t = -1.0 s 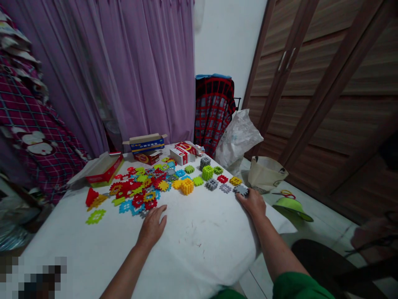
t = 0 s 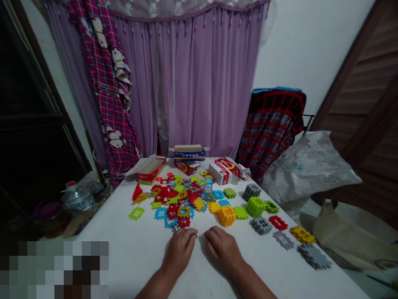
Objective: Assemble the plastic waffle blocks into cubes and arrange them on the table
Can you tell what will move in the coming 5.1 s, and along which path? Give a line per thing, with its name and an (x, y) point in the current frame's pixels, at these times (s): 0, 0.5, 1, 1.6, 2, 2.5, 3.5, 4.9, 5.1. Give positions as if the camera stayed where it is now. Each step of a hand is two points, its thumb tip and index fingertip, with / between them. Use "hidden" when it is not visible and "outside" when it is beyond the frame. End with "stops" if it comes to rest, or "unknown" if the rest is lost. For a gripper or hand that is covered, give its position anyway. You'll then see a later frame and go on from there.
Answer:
gray solid waffle tile: hidden (207, 189) (207, 189) (204, 188) (202, 190) (197, 191) (252, 241) (315, 251) (316, 252)
yellow solid waffle tile: (199, 203) (199, 203) (199, 203) (199, 203) (203, 221) stops
left hand: (193, 236)/(198, 233) (188, 205)/(190, 203) (207, 190)/(205, 186) (200, 196)/(199, 195) (197, 197)/(201, 187) (197, 199)/(197, 188) (200, 238)/(202, 220) (180, 230)/(182, 216) (179, 230)/(182, 216)
right hand: (210, 239)/(206, 240) (205, 225)/(203, 233) (207, 220)/(206, 229) (207, 223)/(204, 230) (207, 224)/(204, 230) (207, 224)/(205, 227) (256, 252)/(262, 241) (317, 259)/(326, 258) (319, 260)/(330, 259)

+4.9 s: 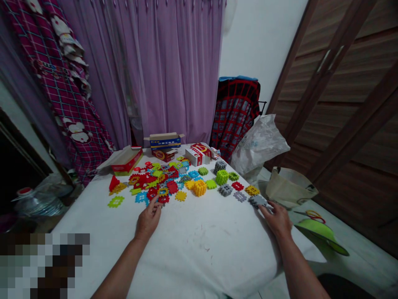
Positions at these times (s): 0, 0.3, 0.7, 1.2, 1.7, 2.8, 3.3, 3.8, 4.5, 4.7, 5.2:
gray solid waffle tile: hidden hidden (183, 169) (183, 169) hidden (215, 198) (262, 199) stops
left hand: (159, 207)/(160, 195) (159, 207)/(160, 196) (168, 182)/(169, 181) (184, 173)/(180, 166) (178, 169)/(178, 169) (184, 203)/(187, 200) (175, 202)/(179, 197) (174, 202)/(179, 196) (175, 202)/(178, 196) (174, 202)/(178, 196) (168, 199)/(172, 196)
right hand: (260, 204)/(266, 203) (260, 204)/(267, 203) (215, 201)/(213, 203) (211, 201)/(208, 205) (212, 200)/(209, 203) (217, 206)/(220, 197) (262, 204)/(269, 201) (267, 210)/(273, 205) (263, 211)/(261, 210) (265, 213)/(261, 212) (192, 208)/(188, 208)

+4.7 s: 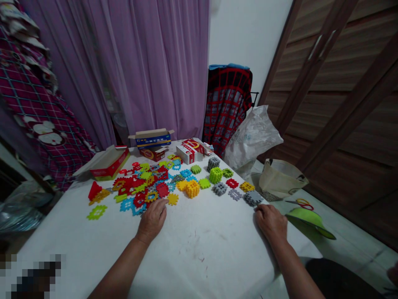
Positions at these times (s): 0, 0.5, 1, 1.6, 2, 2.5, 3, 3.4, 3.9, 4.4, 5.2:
red lattice waffle tile: hidden hidden hidden hidden hidden hidden (169, 198) (173, 201) (172, 204) (174, 208) (174, 208)
red solid waffle tile: (162, 189) (162, 189) (162, 189) (152, 189) (160, 200) stops
left hand: (164, 208)/(168, 201) (157, 206)/(161, 202) (165, 199)/(162, 186) (154, 193)/(149, 185) (166, 201)/(157, 197) (152, 192)/(149, 189) (164, 202)/(168, 201) (166, 205)/(171, 203) (163, 206)/(169, 197) (162, 202)/(167, 198) (161, 201)/(166, 197)
right hand: (260, 211)/(257, 210) (184, 213)/(180, 213) (179, 207)/(175, 209) (178, 207)/(174, 211) (178, 208)/(174, 211) (178, 208)/(175, 212) (175, 205)/(177, 194) (173, 208)/(176, 200) (173, 210)/(175, 204) (177, 214)/(179, 205) (191, 198)/(202, 188)

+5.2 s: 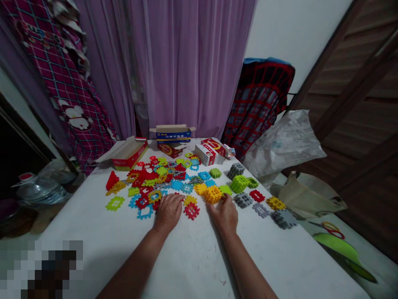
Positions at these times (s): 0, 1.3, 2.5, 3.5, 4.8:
yellow waffle block stack: (213, 194) (218, 197) (218, 196) (214, 193) (208, 159)
left hand: (179, 202)/(185, 198) (190, 197)/(193, 191) (200, 170)/(204, 166) (185, 175)/(189, 169) (163, 194)/(168, 186)
right hand: (210, 203)/(223, 194) (214, 205)/(226, 195) (214, 204)/(224, 194) (211, 202)/(220, 192) (206, 164)/(213, 162)

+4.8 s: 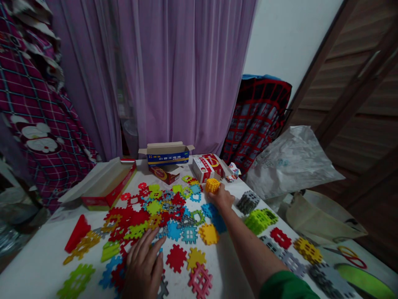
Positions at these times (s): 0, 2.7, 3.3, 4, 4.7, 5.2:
yellow lattice waffle tile: hidden (207, 179) (208, 176) (215, 184) stops
left hand: (156, 254)/(164, 238) (203, 180)/(202, 178) (204, 176)/(205, 173) (212, 188)/(214, 187) (208, 193)/(217, 181) (212, 195)/(218, 179)

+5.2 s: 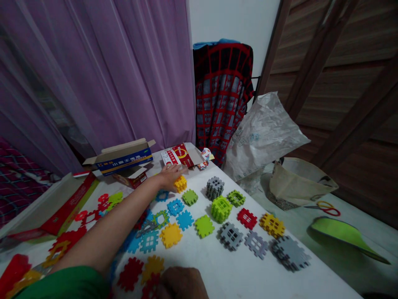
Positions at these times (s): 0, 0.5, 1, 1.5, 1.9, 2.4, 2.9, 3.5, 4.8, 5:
red lattice waffle tile: (151, 287) (151, 287) (151, 287) (151, 287) (151, 287) (157, 290) (156, 290) (189, 258) (185, 263) (185, 263)
left hand: (177, 192)/(185, 173) (182, 187)/(174, 168) (181, 187)/(177, 170) (180, 188)/(178, 172) (135, 228)/(136, 212) outside/(106, 278) outside/(106, 278) outside/(105, 280) (134, 288)/(128, 272) (136, 286)/(131, 268)
right hand: (159, 295)/(161, 294) (160, 293)/(160, 295) (164, 294)/(164, 295) (166, 292)/(165, 297) (166, 286)/(163, 298) (163, 282)/(168, 281) outside/(163, 280) (190, 273)/(197, 256) (193, 272)/(194, 265) (194, 272)/(194, 266)

